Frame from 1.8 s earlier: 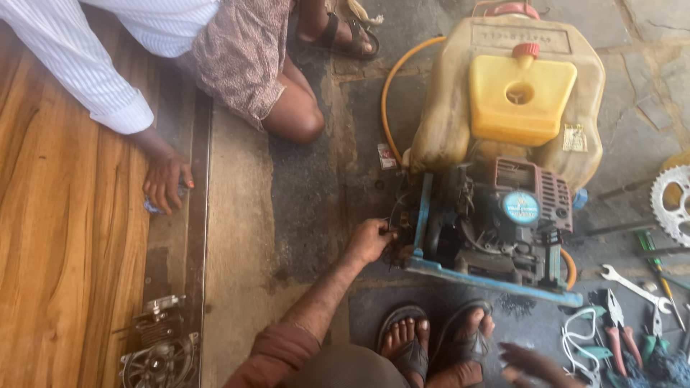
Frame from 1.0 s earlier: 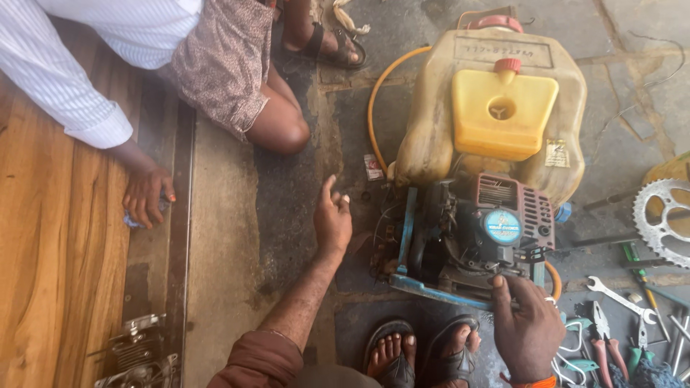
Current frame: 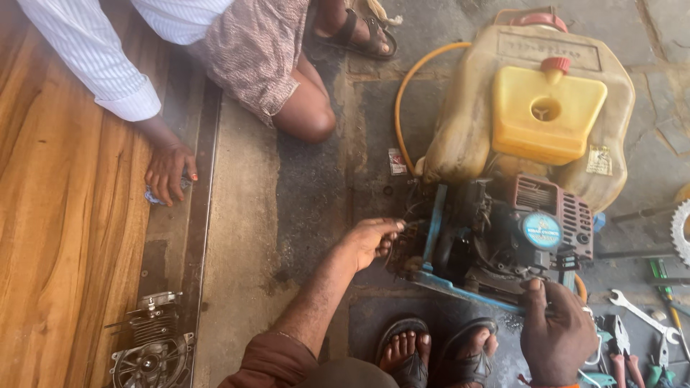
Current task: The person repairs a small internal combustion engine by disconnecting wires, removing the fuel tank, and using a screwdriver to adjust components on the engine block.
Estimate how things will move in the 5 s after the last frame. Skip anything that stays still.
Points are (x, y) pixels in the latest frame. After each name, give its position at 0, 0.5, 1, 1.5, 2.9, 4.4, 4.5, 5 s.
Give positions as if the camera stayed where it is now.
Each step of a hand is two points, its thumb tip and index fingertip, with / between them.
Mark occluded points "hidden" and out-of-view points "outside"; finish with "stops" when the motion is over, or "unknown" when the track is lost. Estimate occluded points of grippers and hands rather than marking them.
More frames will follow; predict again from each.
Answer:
pink-handled pliers: (622, 350) (622, 350) (622, 350) (622, 350) (617, 339) (513, 269) (512, 268) (516, 273)
left hand: (399, 222)/(402, 224) (397, 228)/(391, 231) (375, 227)/(371, 215) (478, 222)/(482, 216) (464, 227)/(482, 206) (470, 211)/(456, 192) stops
right hand: (534, 277)/(529, 286) (529, 278)/(527, 285) (527, 280)/(528, 286) (530, 278)/(532, 284) (610, 348)/(617, 350) (532, 278)/(504, 261) (529, 269)/(500, 263) (521, 257)/(491, 270)

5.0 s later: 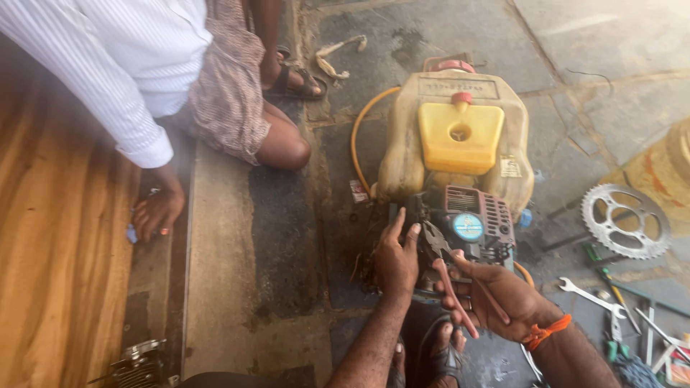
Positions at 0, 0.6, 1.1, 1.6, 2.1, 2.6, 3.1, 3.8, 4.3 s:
yellow backpack sprayer with engine: (453, 183) (451, 184) (448, 182) (449, 183) (450, 185) (449, 184) (452, 187) (435, 168) (446, 167)
pink-handled pliers: (453, 267) (449, 290) (429, 279) (427, 274) (427, 277) (436, 312) (571, 360) (569, 317) (569, 317)
left hand: (419, 224)/(402, 209) (417, 223)/(400, 208) (414, 221)/(398, 207) (413, 222)/(398, 208) (415, 219)/(400, 206) (411, 217)/(400, 215) (381, 218)/(381, 221) (349, 222)/(329, 223) (351, 206)/(343, 209)
right hand: (458, 254)/(436, 270) (458, 283)/(435, 292) (445, 274)/(424, 288) (440, 269)/(419, 277) (437, 265)/(414, 278) (441, 314)/(418, 326) (553, 377)/(574, 354) (491, 267)/(491, 266) (467, 267)/(466, 259)

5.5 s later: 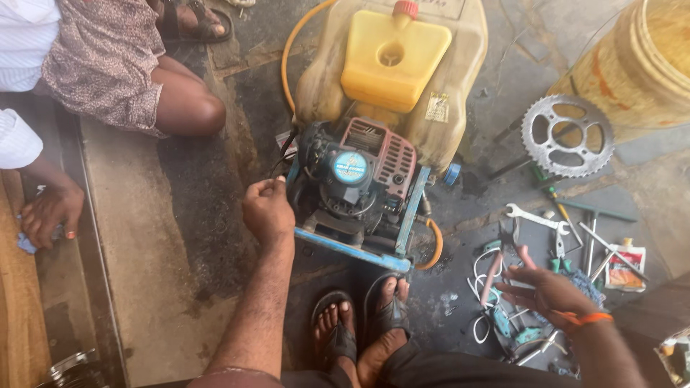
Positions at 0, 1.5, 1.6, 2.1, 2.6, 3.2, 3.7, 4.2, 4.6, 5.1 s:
pink-handled pliers: (509, 253) (438, 259) (436, 266) (459, 288) (461, 244) (447, 227) (432, 231) (426, 250) (421, 271) (498, 272)
right hand: (510, 263)/(516, 253) (445, 259)/(434, 257) (442, 285)/(434, 267) (461, 307)/(453, 315) (479, 275)/(461, 245) (464, 240)/(444, 203) (425, 239)/(447, 217) (432, 260)/(439, 237) (423, 282)/(437, 282) (503, 284)/(512, 290)

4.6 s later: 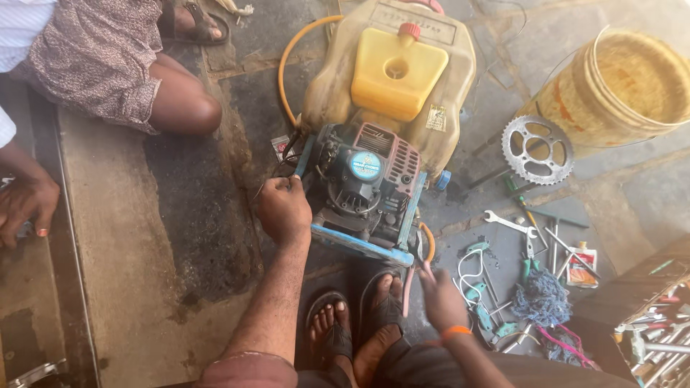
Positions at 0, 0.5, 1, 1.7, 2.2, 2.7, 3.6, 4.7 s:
pink-handled pliers: (420, 269) (491, 268) (491, 250) stops
right hand: (421, 281)/(434, 281) (495, 280)/(502, 286) (411, 216)/(404, 224) (411, 225)/(406, 214) (414, 227)/(414, 219) (417, 230)/(411, 210) (414, 225)/(412, 209) (417, 219)/(408, 225)

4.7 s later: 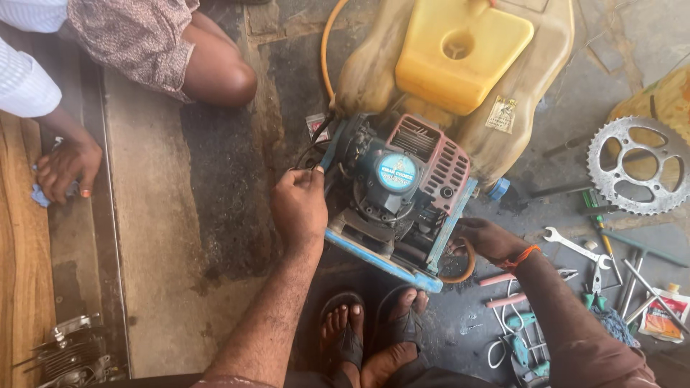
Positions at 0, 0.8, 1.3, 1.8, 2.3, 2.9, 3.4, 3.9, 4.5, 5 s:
yellow backpack sprayer with engine: (436, 121) (439, 126) (439, 118) (437, 119) (434, 117) (434, 121) (441, 124) (450, 120) (426, 125) (435, 123)
orange hose with metal fitting: (471, 262) (469, 278) (458, 276) (473, 262) (472, 261) (536, 234) stops
left hand: (319, 168)/(315, 176) (320, 171)/(315, 179) (321, 169)/(315, 176) (319, 168)/(313, 177) (319, 167)/(313, 174) (321, 168)/(314, 176) (334, 173)/(321, 181) (338, 172)/(317, 172) (359, 212)/(370, 238) (325, 193)/(320, 197)
right hand: (456, 225)/(444, 229) (451, 239)/(451, 225) (452, 240)/(452, 223) (454, 228)/(444, 224) (458, 221)/(447, 233) (515, 226)/(529, 222) (452, 183)/(459, 183) (452, 176)/(455, 166) (486, 169)/(479, 168) (498, 195)/(512, 190)

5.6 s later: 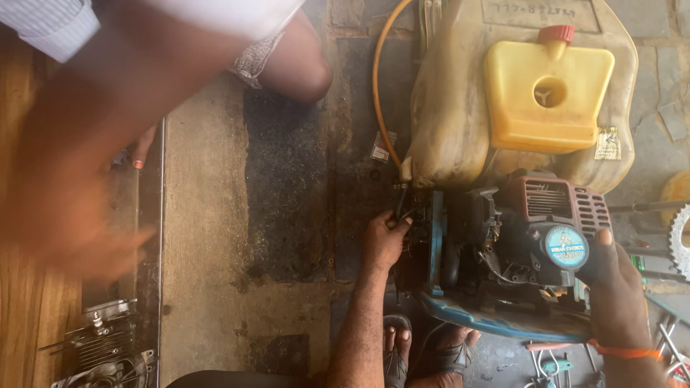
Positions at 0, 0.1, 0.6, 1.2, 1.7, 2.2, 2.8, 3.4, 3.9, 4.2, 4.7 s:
yellow backpack sprayer with engine: (523, 167) (522, 172) (518, 177) (514, 169) (516, 174) (521, 172) (541, 201) (520, 208) (486, 180) (510, 194) (593, 167)
left hand: (408, 219)/(407, 220) (407, 208)/(405, 210) (399, 204)/(401, 200) (399, 202)/(393, 194) (408, 210)/(398, 194) (410, 200)/(407, 198) (416, 60)/(398, 75) (402, 51)/(421, 79) (455, 43)/(351, 26) (688, 73)/(535, 11) (586, 174)/(538, 104)
right hand: (607, 238)/(583, 244) (602, 247)/(601, 251) (587, 299)/(630, 304) (576, 288)/(616, 296) (579, 289)/(613, 295) (561, 297)/(579, 305) (550, 350)/(555, 329) (539, 359)/(537, 340) (515, 331)/(511, 310) (512, 315)/(493, 302) (516, 289)/(499, 282)

